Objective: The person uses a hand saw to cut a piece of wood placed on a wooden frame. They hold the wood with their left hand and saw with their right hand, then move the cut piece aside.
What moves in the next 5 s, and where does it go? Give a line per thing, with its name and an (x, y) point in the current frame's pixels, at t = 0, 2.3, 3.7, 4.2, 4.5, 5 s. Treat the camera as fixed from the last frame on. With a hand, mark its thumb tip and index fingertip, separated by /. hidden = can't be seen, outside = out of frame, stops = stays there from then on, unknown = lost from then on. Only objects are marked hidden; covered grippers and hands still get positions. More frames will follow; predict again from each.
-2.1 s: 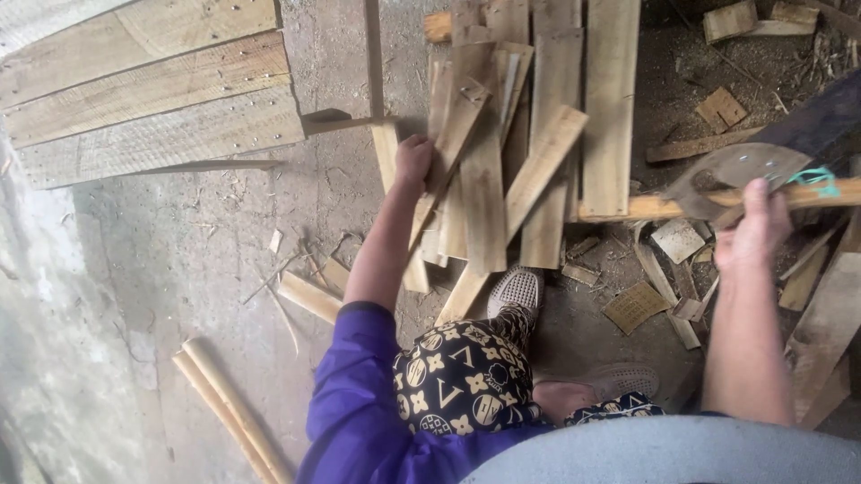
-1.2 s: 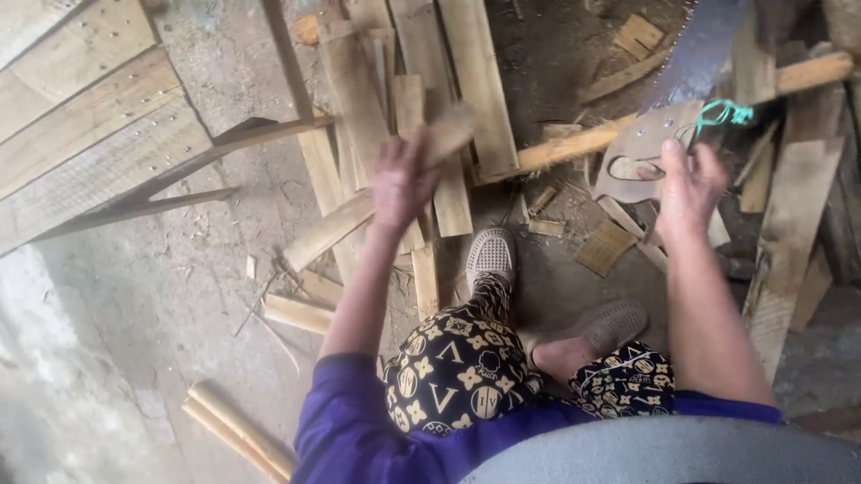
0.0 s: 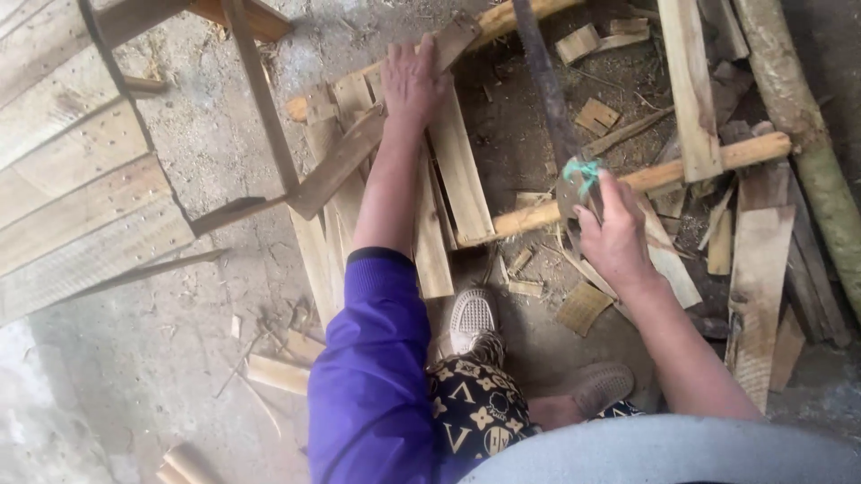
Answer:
hand saw with green string: (558, 121) (531, 98) (515, 90) (517, 84) (539, 74) (548, 85)
long brown plank with nail holes: (383, 121) (392, 71) (394, 71) (395, 80) (413, 74) (425, 72)
left hand: (438, 73)/(431, 49) (471, 27)/(447, 28) (452, 8)/(452, 49) (458, 64)/(437, 42) (482, 51)/(461, 32) (503, 57)/(478, 10)
right hand: (583, 208)/(595, 173) (562, 174)/(571, 128) (540, 181)/(542, 127) (544, 169)/(553, 117) (564, 157)/(571, 107) (577, 175)/(576, 122)

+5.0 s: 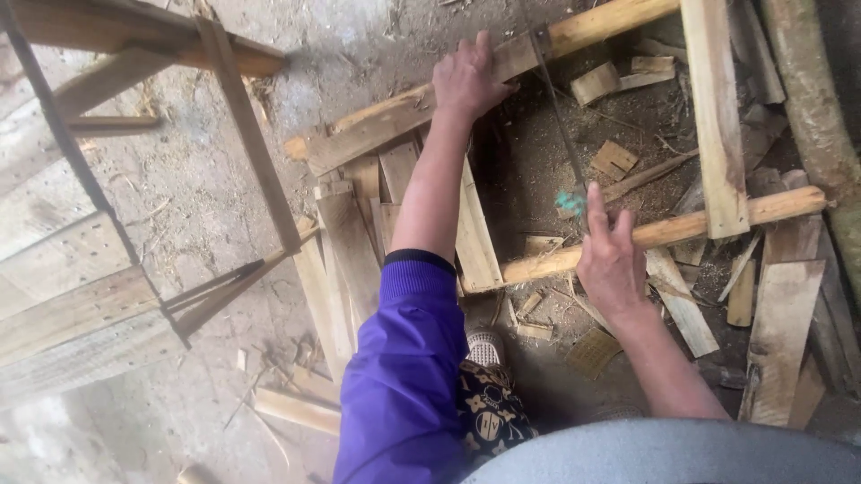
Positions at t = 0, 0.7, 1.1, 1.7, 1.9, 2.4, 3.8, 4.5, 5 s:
hand saw with green string: (562, 134) (566, 140) (572, 123) (571, 123) (569, 119) (576, 116) (601, 82) (578, 115) (570, 129)
left hand: (512, 87)/(485, 38) (496, 85)/(493, 54) (531, 81)/(495, 33) (518, 76)/(501, 42) (508, 71)/(498, 43) (470, 40)/(465, 64) (464, 36)/(463, 59) (463, 38)/(466, 67) (462, 43)/(464, 71)
right hand: (592, 229)/(593, 180) (594, 237)/(596, 186) (606, 229)/(614, 169) (612, 230)/(610, 173) (607, 221)/(606, 162) (607, 231)/(615, 171) (673, 184)/(662, 126) (606, 219)/(617, 178) (599, 223)/(606, 189)

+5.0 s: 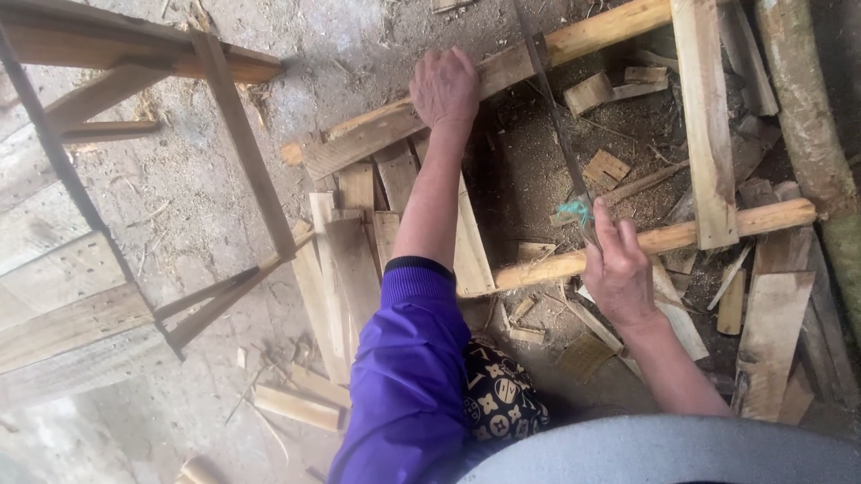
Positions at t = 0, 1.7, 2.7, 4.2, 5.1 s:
hand saw with green string: (564, 141) (606, 173) (580, 250) (614, 197) (614, 197)
long brown plank with nail holes: (424, 108) hidden (464, 286) (479, 261) (479, 261)
right hand: (592, 235)/(599, 202) (634, 265)/(648, 237) (633, 366)/(645, 344) (619, 287)/(617, 260) (328, 384)/(323, 350)

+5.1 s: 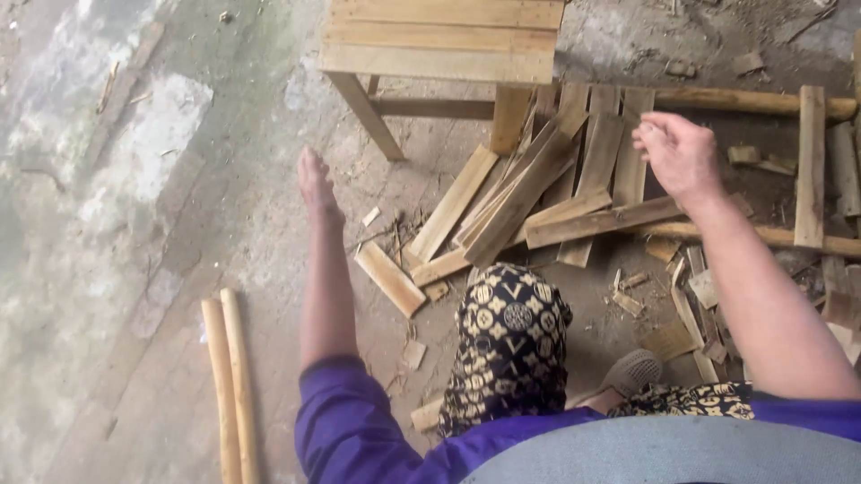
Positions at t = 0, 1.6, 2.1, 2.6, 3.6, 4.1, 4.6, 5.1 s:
hand saw with green string: (715, 250) (715, 250) (715, 250) (715, 250) (715, 250) (715, 250) (715, 250) (644, 229)
long brown plank with nail holes: (605, 221) (605, 221) (605, 221) (605, 221) (605, 221) (605, 221) (605, 221) (563, 206)
ladder-like wooden frame with slats: (713, 164) (713, 164) (713, 164) (713, 164) (693, 175) (636, 150) (622, 151) (622, 151)
small wooden table with slatted top: (441, 38) (379, 8) (355, 9) (336, 10) stops
left hand: (312, 150)/(306, 147) (246, 5)/(251, 15) unknown

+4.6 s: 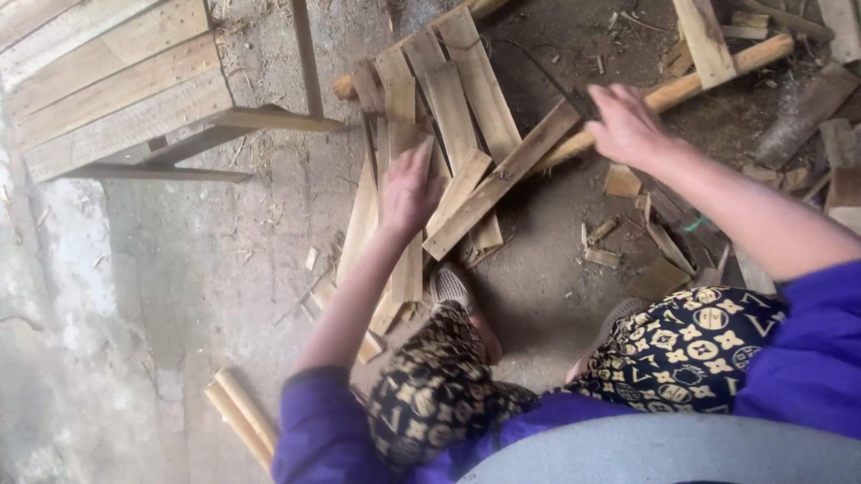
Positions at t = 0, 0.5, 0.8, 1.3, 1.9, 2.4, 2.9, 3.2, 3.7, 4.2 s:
hand saw with green string: (599, 128) (611, 159) (624, 197) (634, 191) (633, 178) (575, 59) (534, 34) (546, 50) (534, 101) (547, 100)
long brown plank with nail holes: (500, 179) (501, 184) (511, 188) (514, 214) (506, 195) (439, 71) (421, 42) (429, 41) (421, 70) (431, 83)
left hand: (443, 178)/(430, 144) (503, 199)/(501, 157) (493, 201)/(495, 174) (507, 198)/(518, 175) (517, 195)/(529, 157) (438, 83)/(459, 29) (435, 17)/(433, 28) (470, 9)/(449, 21) (464, 47)/(444, 58) (486, 77)/(457, 60)
right hand: (587, 132)/(589, 90) (650, 227)/(659, 216) (647, 281)/(665, 273) (669, 273)/(679, 255) (692, 267)/(700, 231) (618, 144)/(618, 123) (567, 96)/(574, 71) (580, 111)/(588, 84) (567, 172)/(575, 150) (579, 172)/(586, 145)

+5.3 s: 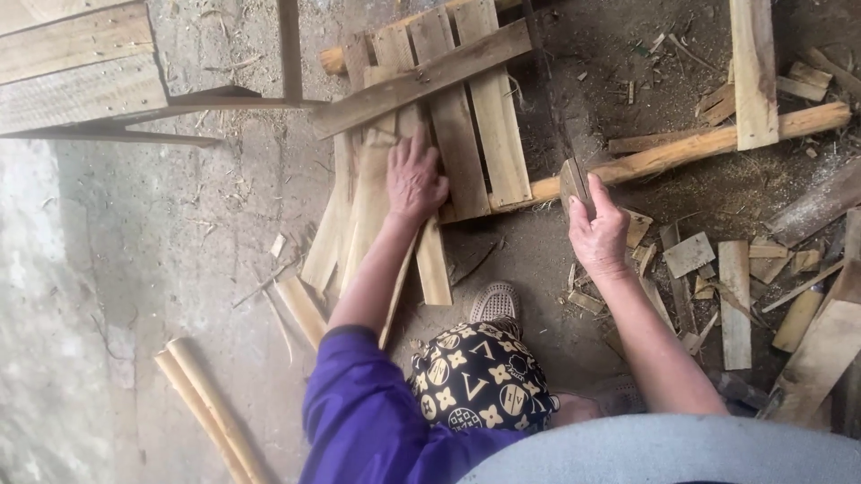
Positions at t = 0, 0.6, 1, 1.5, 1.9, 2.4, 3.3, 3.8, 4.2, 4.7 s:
hand saw with green string: (557, 121) (545, 116) (578, 85) (642, 228) (634, 256) (644, 244) (629, 268) (627, 207) (635, 252) (629, 254)
long brown plank with nail holes: (422, 79) (422, 79) (442, 68) (526, 175) (517, 204) (517, 193) (516, 208) stops
left hand: (438, 181)/(430, 163) (451, 123)/(451, 82) (519, 44)/(497, 21) (587, 189)/(604, 149) (590, 199)/(580, 167) (592, 190)/(577, 163) (579, 171)/(561, 183) stops
right hand: (564, 204)/(576, 181) (565, 205)/(576, 182) (605, 174)/(615, 152) (634, 331)/(657, 318) (622, 342)/(643, 317) (646, 335)/(664, 300) (617, 369)/(637, 340) (624, 310)/(636, 275) (629, 351)/(641, 312) (622, 340)/(637, 303)

